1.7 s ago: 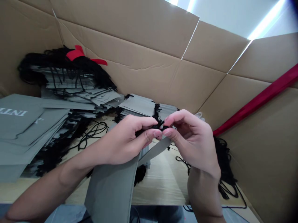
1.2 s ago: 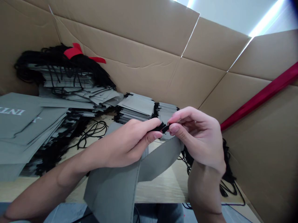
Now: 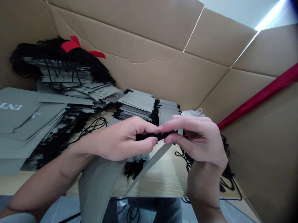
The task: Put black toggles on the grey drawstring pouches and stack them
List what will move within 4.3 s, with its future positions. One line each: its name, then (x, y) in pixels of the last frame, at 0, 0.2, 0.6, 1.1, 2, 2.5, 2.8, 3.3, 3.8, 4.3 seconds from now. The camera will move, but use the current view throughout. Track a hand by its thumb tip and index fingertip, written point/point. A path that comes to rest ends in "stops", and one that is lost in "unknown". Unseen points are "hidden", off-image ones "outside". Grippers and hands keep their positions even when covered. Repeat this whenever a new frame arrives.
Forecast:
grey INTEX drawstring pouch: (99, 185) (98, 185) (102, 186) (96, 186) (102, 165) (141, 144) (138, 154) (144, 147) (147, 146) (145, 150)
grey INTEX drawstring pouch: (151, 162) (148, 163) (149, 160) (148, 162) (169, 160) (171, 158) (171, 159) (171, 161) (168, 160) (166, 163)
left hand: (158, 143)/(149, 153) (158, 146)/(153, 153) (160, 144)/(151, 151) (160, 146)/(148, 151) (81, 61)/(104, 128) (146, 123)/(157, 119) (155, 124)/(158, 125) (160, 123)/(162, 119) (159, 121)/(162, 123) (155, 124)/(163, 127)
right hand: (162, 141)/(160, 133) (160, 141)/(160, 138) (161, 138)/(162, 135) (161, 139)/(162, 132) (153, 130)/(153, 130) (159, 120)/(160, 118) (161, 121)/(162, 116) (164, 118)/(167, 115) (165, 122)/(166, 121) (165, 125)/(163, 121)

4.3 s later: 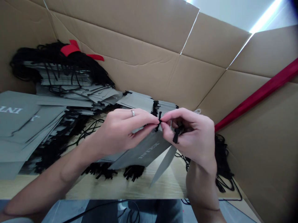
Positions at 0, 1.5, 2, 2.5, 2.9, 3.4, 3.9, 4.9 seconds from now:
grey INTEX drawstring pouch: (143, 151) (143, 155) (136, 156) (147, 138) (150, 136) (153, 141) (135, 185) (153, 179)
grey INTEX drawstring pouch: (164, 164) (165, 165) (174, 176) (173, 164) (167, 160) (176, 169) (176, 176) (175, 153)
left hand: (153, 125)/(161, 128) (152, 131)/(150, 138) (152, 131)/(154, 128) (153, 119)/(160, 119) (153, 121)/(160, 122) (150, 127)/(159, 134) (158, 131)/(151, 145) (162, 131)/(162, 128)
right hand: (163, 126)/(161, 122) (162, 131)/(159, 129) (159, 130)/(161, 127) (164, 120)/(169, 108) (162, 124)/(163, 117) (157, 133)/(165, 129) (159, 138)/(165, 131) (165, 125)/(175, 121)

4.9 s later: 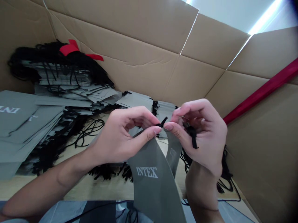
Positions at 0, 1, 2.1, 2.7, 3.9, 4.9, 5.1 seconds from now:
grey INTEX drawstring pouch: (151, 180) (151, 180) (151, 186) (141, 168) (145, 186) (133, 184) (136, 180)
grey INTEX drawstring pouch: (174, 154) (170, 161) (174, 148) (171, 170) (175, 152) (167, 155) (179, 174)
left hand: (161, 131)/(160, 128) (153, 130)/(156, 131) (163, 131)/(162, 137) (152, 129)/(151, 142) (151, 130)/(151, 142) (158, 126)/(156, 132) (158, 121)/(158, 128)
right hand: (163, 125)/(173, 122) (165, 132)/(163, 129) (167, 129)/(170, 122) (160, 135)/(167, 134) (158, 133)/(161, 134) (155, 128)/(162, 120) (167, 128)/(169, 121)

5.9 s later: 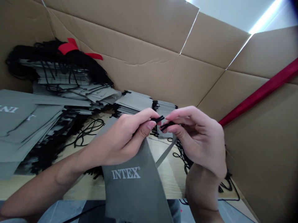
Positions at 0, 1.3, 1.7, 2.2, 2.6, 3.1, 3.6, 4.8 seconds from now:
grey INTEX drawstring pouch: (133, 181) (138, 179) (139, 171) (145, 179) (146, 183) (145, 182) (152, 188) (127, 190)
grey INTEX drawstring pouch: (167, 152) (167, 160) (162, 155) (164, 165) (170, 177) (162, 169) (164, 160) (179, 182)
left hand: (154, 125)/(161, 125) (155, 127)/(164, 129) (156, 125)/(161, 124) (152, 130)/(159, 132) unknown
right hand: (166, 126)/(167, 121) (158, 127)/(159, 127) (163, 126)/(161, 125) (165, 130)/(162, 130) (162, 137)/(160, 138) (161, 134)/(160, 133) (159, 133)/(159, 130) (158, 148)/(165, 145)

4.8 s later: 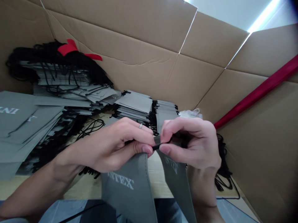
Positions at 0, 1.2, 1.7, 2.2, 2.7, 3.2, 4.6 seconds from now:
grey INTEX drawstring pouch: hidden hidden hidden hidden hidden (120, 177) (114, 142)
grey INTEX drawstring pouch: (177, 180) (171, 175) (170, 169) (162, 168) (178, 168) (164, 157) (166, 170)
left hand: (151, 145)/(144, 161) (151, 132)/(142, 146) (154, 131)/(147, 144) (147, 129)/(141, 143) (156, 126)/(156, 136) (155, 126)/(154, 135) (98, 138)/(101, 134)
right hand: (157, 146)/(164, 144) (155, 148)/(162, 130) (157, 131)/(162, 125) (159, 120)/(164, 129) (185, 111)/(172, 117) (153, 127)/(160, 120) (132, 131)/(137, 137)

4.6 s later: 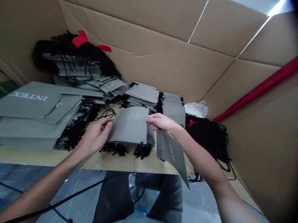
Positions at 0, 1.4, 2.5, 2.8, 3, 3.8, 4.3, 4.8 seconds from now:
grey INTEX drawstring pouch: (129, 125) (134, 128) stops
grey INTEX drawstring pouch: (172, 152) (178, 156) (178, 160) (180, 157) (183, 149) (179, 135) (180, 139) (197, 141)
small grey drawstring pouch: (174, 113) (174, 113) (174, 113) (174, 113) (174, 113) (169, 112) (174, 93) (164, 112)
small grey drawstring pouch: hidden hidden hidden hidden hidden hidden (179, 88) (185, 114)
left hand: (114, 123)/(115, 121) (117, 120)/(116, 115) (121, 121)/(118, 115) (120, 116)/(117, 109) (127, 97)/(132, 100) (164, 101)/(156, 115) (172, 113)/(172, 119) (161, 99)/(160, 102)
right hand: (142, 119)/(146, 125) (151, 138)/(153, 135) (152, 144)/(153, 140) (159, 137)/(160, 133) (164, 128)/(167, 125) (172, 110)/(177, 110) (170, 98)/(173, 111) (182, 106)/(189, 110)

